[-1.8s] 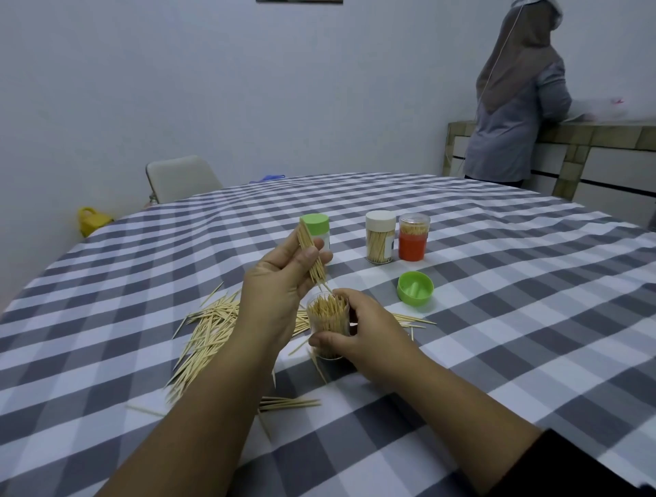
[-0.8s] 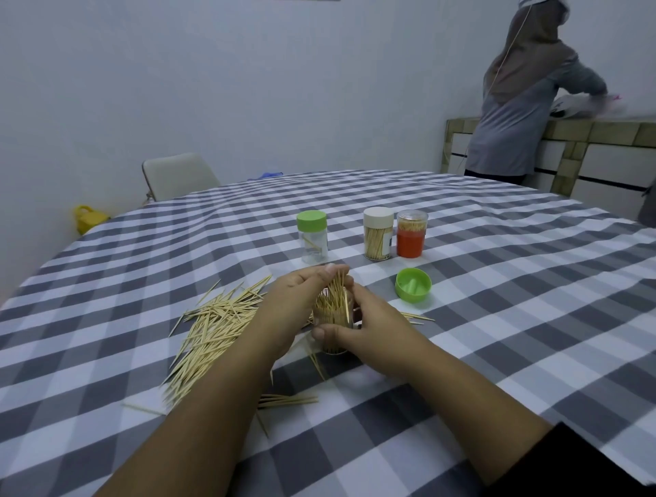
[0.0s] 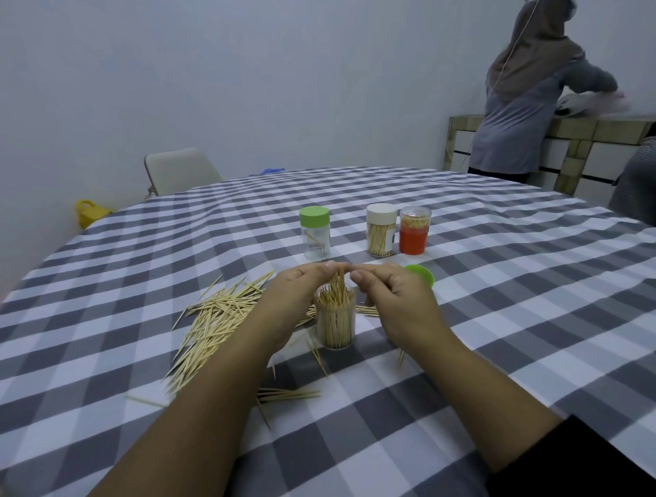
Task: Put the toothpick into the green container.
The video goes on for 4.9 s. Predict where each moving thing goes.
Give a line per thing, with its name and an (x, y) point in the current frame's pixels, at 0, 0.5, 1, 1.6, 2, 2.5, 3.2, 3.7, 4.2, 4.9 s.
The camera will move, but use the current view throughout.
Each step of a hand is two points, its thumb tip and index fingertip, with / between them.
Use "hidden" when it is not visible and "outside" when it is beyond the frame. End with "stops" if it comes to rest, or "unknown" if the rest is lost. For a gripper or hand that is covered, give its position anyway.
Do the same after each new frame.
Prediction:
clear toothpick jar: (336, 320) (338, 336) (340, 326) (341, 315) (340, 316) (341, 316) (331, 320) (345, 313) (345, 312) (350, 328)
bunch of toothpicks: hidden hidden hidden (301, 307) (303, 300) (299, 257) (310, 249) (342, 270) (341, 281) hidden
left hand: (334, 258)/(354, 262) (344, 329)/(354, 304) (346, 327)/(349, 296) (289, 310)/(298, 286) (282, 299)/(277, 297) (306, 256)/(302, 240) (309, 237)/(315, 223) (344, 270)/(350, 259) (342, 318)/(361, 280) (355, 318)/(366, 289)
right hand: (352, 268)/(341, 263) (321, 289)/(314, 255) (326, 292)/(318, 271) (330, 315)/(333, 253) (329, 315)/(333, 254) (329, 315)/(334, 251) (316, 322)/(340, 244) (331, 310)/(360, 234) (329, 294)/(357, 230) (336, 282)/(329, 265)

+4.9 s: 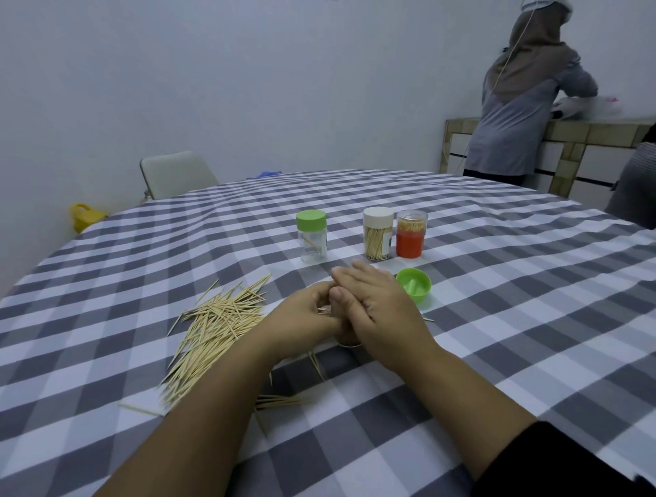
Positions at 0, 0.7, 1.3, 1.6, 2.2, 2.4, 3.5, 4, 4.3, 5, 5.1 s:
clear toothpick jar: (346, 333) (347, 313) (348, 311) (348, 312) (347, 312) (347, 312) (334, 315) (342, 313) stops
bunch of toothpicks: hidden hidden (309, 311) (309, 311) (319, 308) (323, 307) (285, 233) (336, 268) (339, 283) (342, 287) (342, 287)
left hand: (352, 323)/(363, 294) (362, 315)/(352, 261) (315, 329)/(318, 278) (290, 318)/(294, 284) (292, 316)/(300, 311) (295, 309)/(302, 305) (291, 234)/(294, 220) (339, 273)/(342, 260) (338, 279)/(345, 261) (362, 315)/(348, 255) (357, 322)/(349, 260)
right hand: (333, 287)/(326, 270) (356, 273)/(337, 267) (338, 314)/(341, 253) (339, 319)/(347, 250) (340, 317)/(346, 251) (339, 317)/(345, 251) (323, 321)/(334, 253) (333, 317)/(352, 245) (331, 306)/(355, 241) (363, 293)/(353, 267) (356, 307)/(350, 285)

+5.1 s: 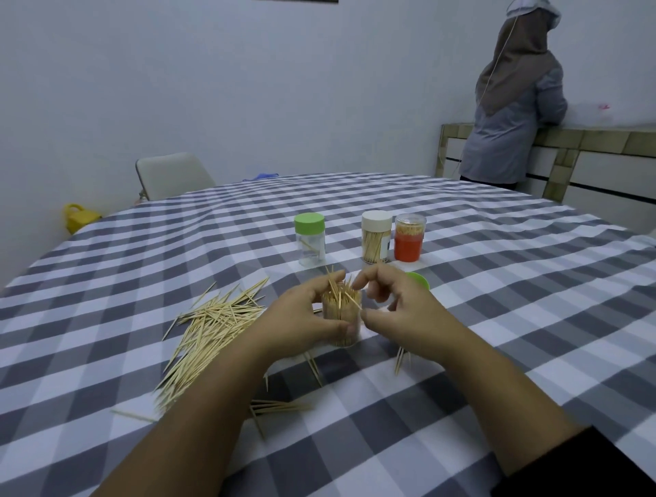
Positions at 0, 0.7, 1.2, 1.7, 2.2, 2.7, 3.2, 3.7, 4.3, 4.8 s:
clear toothpick jar: (342, 317) (349, 324) (348, 324) (346, 319) (344, 315) (349, 316) (349, 314) (346, 312) (356, 330) (356, 325)
green jar lid: (419, 281) (419, 281) (419, 281) (419, 281) (419, 281) (419, 281) (403, 290) (373, 275) (358, 294) (355, 293)
left hand: (357, 326)/(348, 263) (348, 278)/(356, 260) (359, 334)/(365, 287) (352, 325)/(359, 276) (362, 323)/(348, 268) (353, 321)/(360, 274) (357, 321)/(360, 269) (361, 320)/(330, 252) (363, 335)/(327, 256) (365, 329)/(324, 253)
right hand: (355, 311)/(350, 289) (358, 268)/(349, 245) (347, 279)/(333, 259) (328, 295)/(315, 267) (347, 280)/(338, 262) (393, 270)/(401, 246) (385, 293)/(396, 265) (351, 289)/(366, 246) (327, 302)/(354, 241) (348, 299)/(374, 228)

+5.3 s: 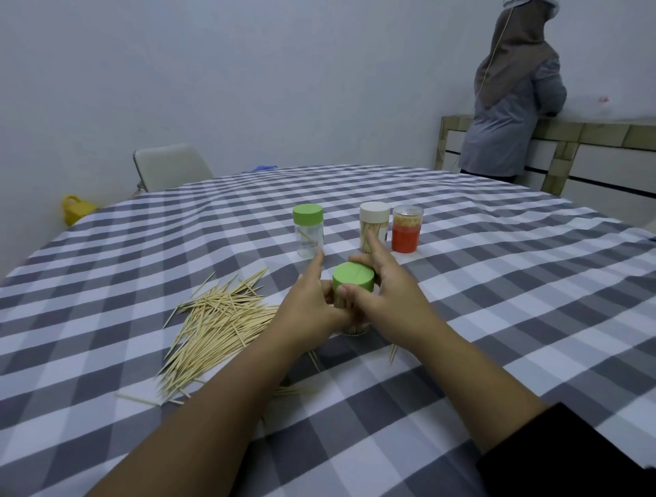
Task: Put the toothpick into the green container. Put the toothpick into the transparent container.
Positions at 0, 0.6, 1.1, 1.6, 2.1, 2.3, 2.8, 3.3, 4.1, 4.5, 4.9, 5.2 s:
clear toothpick jar: (353, 312) (343, 241) (340, 238) stops
green jar lid: (353, 278) (342, 213) stops
clear toothpick jar: (309, 237) (309, 237) (307, 242) (351, 321) (352, 321) (353, 318) (379, 315) (412, 290) (401, 295) (390, 297) (400, 298) (387, 305)
green jar lid: (308, 214) (308, 214) (305, 217) (341, 282) (338, 283) (342, 273) (447, 294) (454, 300) stops
left hand: (358, 310)/(321, 247) (314, 234)/(280, 205) (324, 242)/(306, 228) (376, 330)/(351, 302) (363, 312)/(342, 297) (368, 319)/(347, 297) (401, 327)/(372, 291) (424, 322)/(377, 272) (343, 317)/(354, 301) (354, 329)/(358, 309) (380, 308)/(380, 296) (352, 311)/(362, 315)
right hand: (339, 285)/(366, 223) (337, 221)/(332, 184) (320, 208)/(325, 180) (318, 295)/(350, 290) (322, 300)/(332, 279) (352, 286)/(318, 261) (429, 295)/(447, 278) (402, 267)/(419, 255) (384, 276)/(406, 261) (378, 281)/(396, 261) (385, 278)/(404, 263) (374, 288)/(389, 273)

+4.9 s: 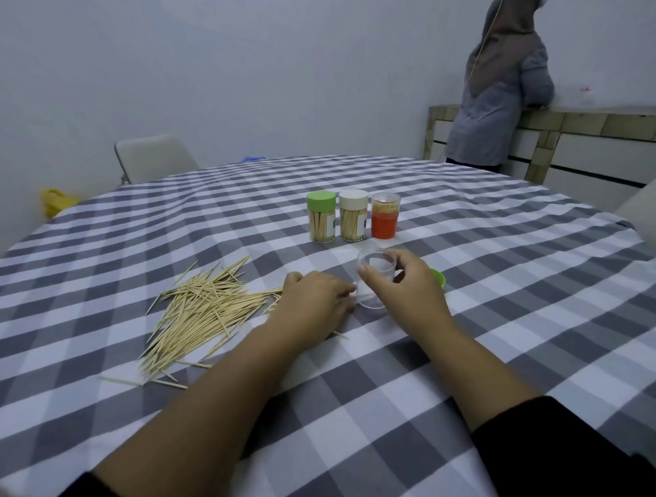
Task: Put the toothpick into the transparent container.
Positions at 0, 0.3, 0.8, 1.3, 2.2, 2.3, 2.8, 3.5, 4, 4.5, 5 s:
clear toothpick jar: (375, 280) (363, 286) (337, 278) (331, 280) (337, 279) (337, 280) (321, 284) (306, 289) (305, 291) (305, 293) (308, 298)
bunch of toothpicks: hidden hidden (302, 303) (299, 300) (305, 289) (304, 287) (275, 239) (283, 235) (304, 255) (305, 293) hidden
left hand: (356, 290)/(358, 279) (330, 293)/(341, 298) (298, 296)/(296, 303) (288, 301)/(302, 274) (287, 289)/(293, 274) (283, 290)/(291, 276) (276, 243)/(274, 225) (283, 229)/(286, 211) (307, 250)/(315, 239) (278, 255)/(284, 256) (282, 331)/(273, 335)
right hand: (360, 261)/(379, 247) (349, 270)/(365, 257) (321, 264)/(343, 246) (316, 268)/(338, 248) (321, 264)/(347, 245) (321, 265)/(346, 246) (306, 272)/(327, 249) (288, 280)/(309, 252) (288, 280)/(306, 256) (288, 283)/(307, 253) (295, 296)/(309, 261)

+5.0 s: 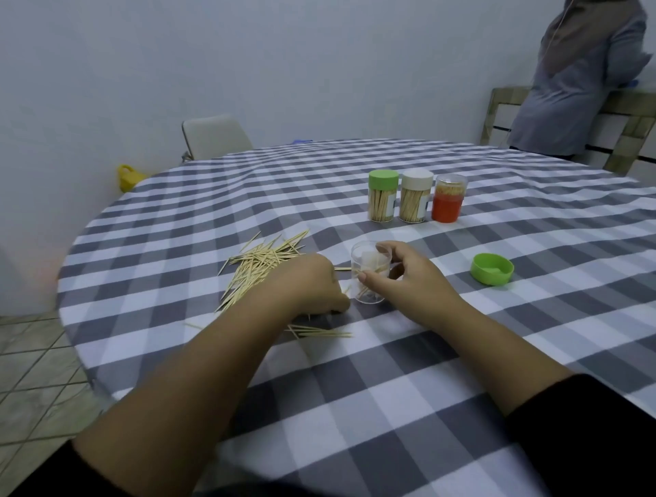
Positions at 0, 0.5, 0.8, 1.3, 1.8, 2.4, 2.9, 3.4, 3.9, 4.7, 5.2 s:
clear toothpick jar: (370, 273) (362, 278) (362, 277) (371, 272) (374, 269) (368, 271) (368, 270) (365, 270) (367, 270) (408, 261) (372, 265)
bunch of toothpicks: (320, 332) (317, 331) (324, 303) (331, 294) (328, 275) (330, 258) (331, 243) (317, 200) (362, 224) (407, 260) (373, 265)
left hand: (343, 301)/(333, 304) (307, 341)/(325, 328) (319, 298)/(310, 300) (342, 295)/(338, 292) (317, 277)/(318, 251) (311, 264)/(313, 264) (317, 252)/(327, 232) (320, 190)/(317, 178) (365, 216)/(373, 201) (384, 257)/(381, 246) (341, 257)/(344, 263)
right hand: (359, 269)/(372, 237) (353, 273)/(365, 241) (353, 273)/(364, 240) (359, 267)/(374, 237) (360, 263)/(379, 233) (355, 265)/(374, 235) (355, 266)/(372, 236) (354, 265)/(370, 233) (354, 264)/(367, 234) (392, 254)/(410, 235) (357, 261)/(375, 234)

